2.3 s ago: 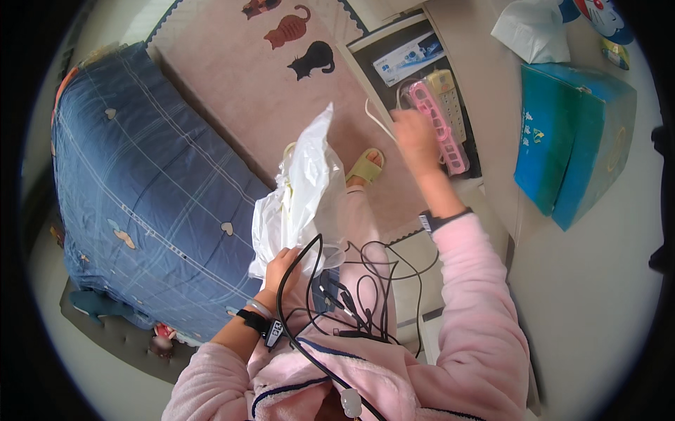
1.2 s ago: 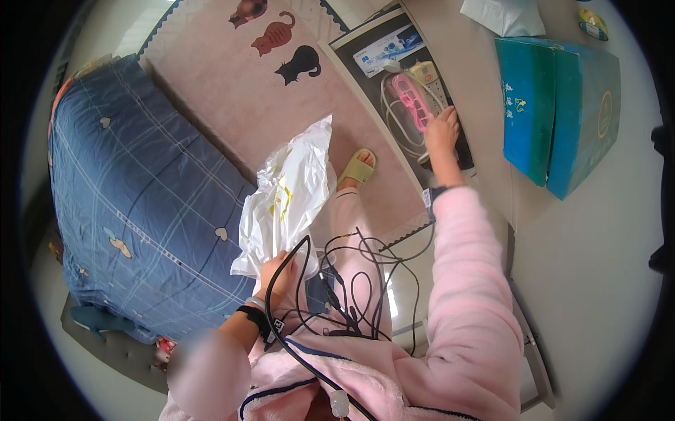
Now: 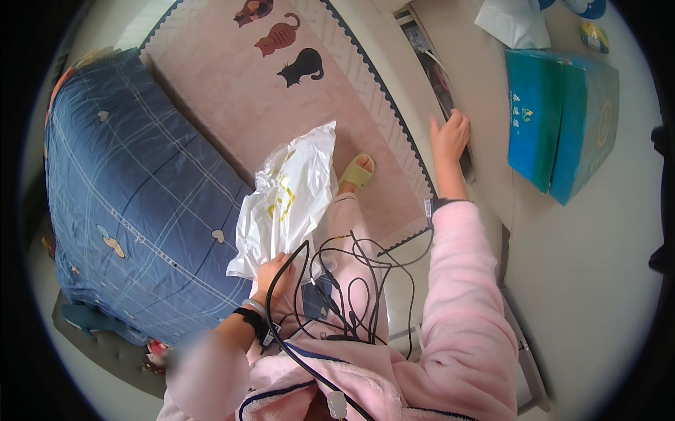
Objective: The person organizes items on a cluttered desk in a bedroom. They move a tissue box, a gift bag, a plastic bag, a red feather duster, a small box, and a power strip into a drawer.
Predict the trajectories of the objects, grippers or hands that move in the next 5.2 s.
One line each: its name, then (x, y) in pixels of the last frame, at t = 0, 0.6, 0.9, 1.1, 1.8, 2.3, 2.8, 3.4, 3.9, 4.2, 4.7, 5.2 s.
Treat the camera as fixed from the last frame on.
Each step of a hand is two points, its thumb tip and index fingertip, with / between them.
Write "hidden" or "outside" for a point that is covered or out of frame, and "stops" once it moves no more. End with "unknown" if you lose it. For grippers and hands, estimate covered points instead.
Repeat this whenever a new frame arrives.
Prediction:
white plastic bag with yellow print: (283, 200) (284, 203) (285, 200) (284, 201) (278, 201) (216, 237) (224, 165) (357, 96) (253, 178) (238, 193) (252, 214) (252, 214)
drawer with dark interior and power strip: (432, 95) (424, 93) (430, 89) (431, 91) (444, 95) (444, 95) (444, 95) (444, 95) (444, 95) (444, 95) (422, 84) (426, 86)
white tissue: (514, 21) (514, 21) (514, 21) (514, 21) (514, 21) (515, 16) (612, 119) (602, 73) (505, 278) (426, 179) (428, 154) (420, 154)
small round yellow container: (594, 38) (594, 38) (594, 38) (594, 38) (594, 38) (594, 38) (594, 38) (615, 37) (501, 233) (413, 148) (421, 125) (413, 130)
left hand: (291, 263)/(292, 260) (293, 264)/(293, 261) (292, 264)/(294, 260) (292, 264)/(293, 261) (283, 249)/(286, 243) (195, 202)/(197, 193) (214, 140)/(219, 125) (265, 153)/(268, 140) (266, 228)/(270, 219) (271, 263)/(274, 258) stops
right hand: (433, 118)/(451, 111) (415, 119)/(440, 105) (427, 115)/(450, 109) (420, 129)/(436, 116) (460, 19)/(488, 4) (522, 58)/(540, 52) (631, 86)/(636, 82) (611, 48)/(616, 47) (526, 218)/(519, 216) (424, 125)/(450, 117) (427, 106)/(462, 107) (416, 113)/(444, 112)

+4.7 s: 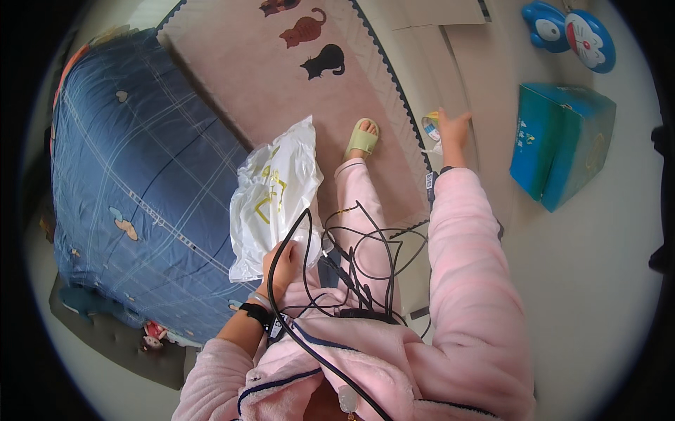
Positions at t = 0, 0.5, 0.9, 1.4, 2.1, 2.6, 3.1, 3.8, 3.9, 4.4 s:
white plastic bag with yellow print: (275, 198) (276, 198) (275, 197) (275, 199) (273, 199) (313, 172) (294, 186) (254, 181) (262, 172) (298, 177)
drawer with dark interior and power strip: (441, 95) (444, 96) (423, 109) (433, 113) (433, 113) (433, 113) (433, 113) (433, 113) (433, 113) (442, 111)
white tissue: (436, 153) (429, 152) (394, 174) (422, 188) (589, 27) hidden hidden hidden (392, 221) (418, 154)
small round yellow container: (432, 126) (425, 131) (382, 157) (434, 154) hidden hidden hidden hidden hidden hidden
calligraphy tube with red ribbon tuft: hidden hidden hidden hidden hidden hidden hidden (300, 148) (312, 146) (340, 152)
left hand: (295, 248)/(295, 246) (297, 246)/(296, 244) (297, 247)/(296, 244) (294, 244)/(294, 243) (293, 214)/(295, 208) (321, 219)/(321, 211) (308, 209)/(308, 201) (332, 161)/(332, 151) (337, 157)/(336, 149) (353, 163)/(349, 159)
right hand: (440, 110)/(470, 114) (429, 116)/(454, 117) (389, 134)/(406, 127) (430, 159)/(432, 152) unknown

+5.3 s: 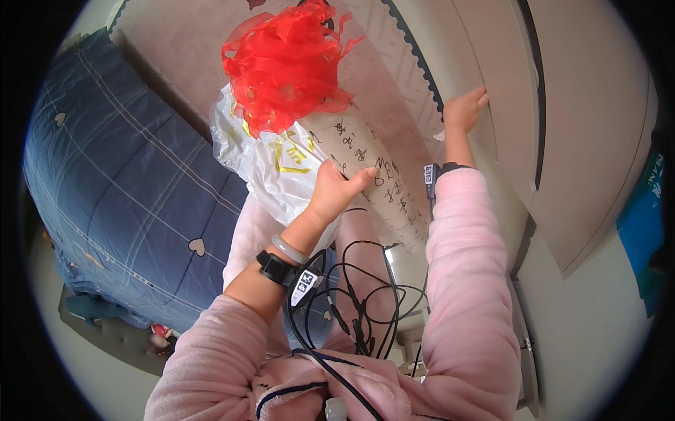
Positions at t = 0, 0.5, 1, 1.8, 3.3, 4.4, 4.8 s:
white plastic bag with yellow print: (272, 163) (266, 160) (264, 147) (280, 127) (287, 126) (281, 195) outside
drawer with gray interior and sachets: (469, 74) (452, 69) (410, 70) (410, 70) (431, 62) hidden hidden
white tissue: (440, 135) (421, 149) (416, 195) hidden (412, 177) (531, 279) (599, 251)
calligraphy tube with red ribbon tuft: (340, 137) (327, 115) (337, 112) (450, 45) (451, 64) hidden hidden
left hand: (371, 171)/(368, 163) (366, 153)/(361, 145) (368, 150)/(359, 141) (382, 163)/(378, 152) (380, 163)/(377, 155) (292, 227)/(300, 215) unknown
right hand: (462, 97)/(486, 86) (443, 107)/(457, 102) (379, 158)/(383, 125) (445, 80)/(467, 69) (419, 134)/(422, 136) (618, 283)/(591, 217) (652, 273)/(631, 202)

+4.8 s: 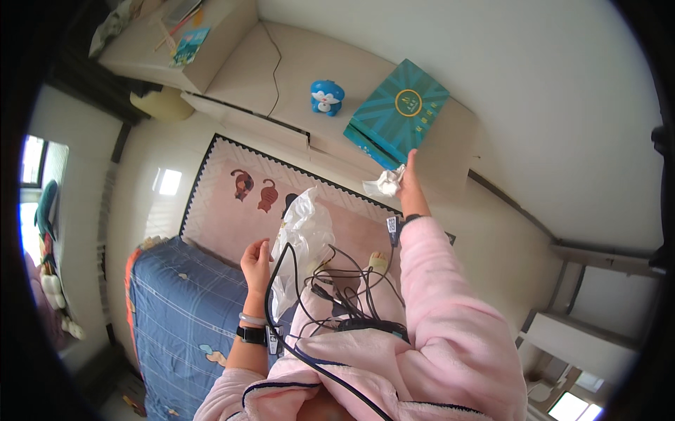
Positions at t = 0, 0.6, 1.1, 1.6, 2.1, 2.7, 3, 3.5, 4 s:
white plastic bag with yellow print: (301, 242) (302, 187) (332, 165) (344, 171) (339, 186) (342, 184) (330, 190) (316, 194) (303, 178)
white tissue: (385, 183) (433, 174) (447, 114) (454, 129) (457, 137) (451, 137) (450, 131) (460, 119) (462, 134)
teal shoebox base: (372, 148) (372, 148) (392, 129) (404, 123) stops
teal shoebox lid with gold logo: (404, 105) (404, 105) (400, 111) (405, 114) (406, 112) (402, 105) (407, 91) (415, 74) (411, 89)
left hand: (266, 243)/(269, 241) (321, 171)/(317, 171) (375, 143)/(367, 162) (378, 140)/(368, 156) (347, 135)/(356, 147) (325, 152)/(321, 158) (318, 194)/(309, 174) (292, 177)/(289, 179) (278, 174)/(270, 175)
right hand: (413, 151)/(393, 157) (447, 156)/(447, 154) (433, 87)/(433, 89) (442, 104)/(442, 102) (451, 101)/(448, 109) (455, 101)/(451, 108) (460, 100)/(455, 106) (463, 90)/(459, 96) (464, 100)/(460, 103)

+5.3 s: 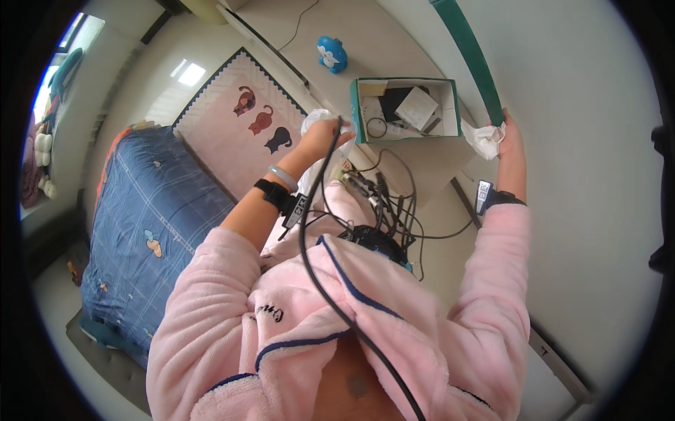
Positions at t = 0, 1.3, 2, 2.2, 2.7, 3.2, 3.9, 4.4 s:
white plastic bag with yellow print: (320, 142) (251, 215) (247, 208) (250, 205) (251, 205) (254, 210) (278, 207) (307, 74)
white tissue: (483, 139) (448, 138) (458, 132) (462, 141) (466, 140) (455, 133) (435, 120) (449, 130)
teal shoebox lid with gold logo: (470, 58) (213, 124) (220, 132) (221, 131) (223, 129) (227, 134) (301, 104) (382, 88)
white paper slip: (417, 107) (433, 103) (408, 127) hidden hidden hidden hidden hidden
thin black sheet: (392, 103) (392, 103) (405, 101) (415, 115) (425, 129) (412, 113) stops
left hand: (352, 134)/(345, 123) (165, 196)/(159, 195) (168, 201)/(165, 199) (169, 197)/(166, 195) (170, 192)/(167, 191) (175, 200)/(170, 198) (230, 152)/(223, 143) (331, 98)/(335, 84)
right hand: (502, 107)/(495, 110) (440, 101)/(439, 100) (424, 110)/(430, 108) (433, 131)/(435, 127) (448, 138)/(445, 134) (384, 102)/(390, 99) (426, 60)/(409, 83) (452, 79)/(443, 86)

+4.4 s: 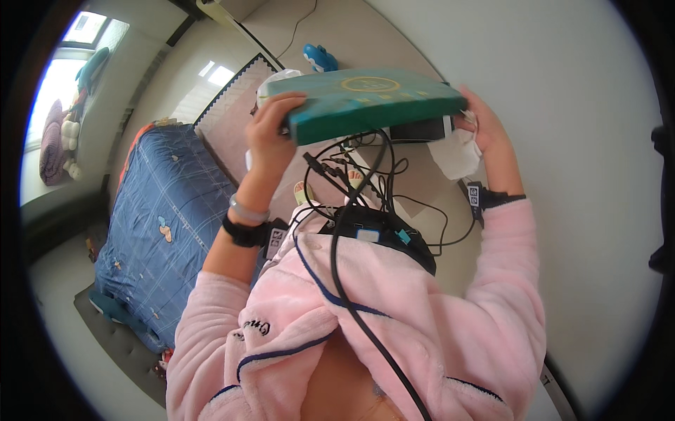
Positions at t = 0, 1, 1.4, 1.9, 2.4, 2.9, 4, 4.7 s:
white plastic bag with yellow print: (272, 89) (313, 162) (317, 154) (352, 181) (353, 178) (338, 163) (292, 182) (83, 174)
white tissue: (456, 151) (448, 161) (459, 167) (462, 167) (462, 173) (462, 175) (405, 124) (301, 140)
teal shoebox base: (411, 128) (411, 128) (406, 119) (410, 120) (411, 121) (420, 124) (275, 111) (156, 167)
teal shoebox lid with gold logo: (369, 100) (407, 110) (407, 113) (411, 115) (410, 118) (421, 118) (291, 79) (149, 108)
left hand: (302, 115)/(302, 99) (328, 140)/(323, 140) (360, 132)/(354, 132) (361, 134)/(356, 128) (358, 134)/(358, 132) (343, 151)/(333, 139) (192, 117)/(208, 114) (83, 175)/(81, 156)
right hand: (461, 90)/(452, 98) (460, 129)/(458, 126) (454, 125)/(461, 128) (457, 130)/(458, 133) (461, 129)/(456, 136) (468, 134)/(468, 139) (398, 59)/(388, 63) (254, 52)/(265, 49)

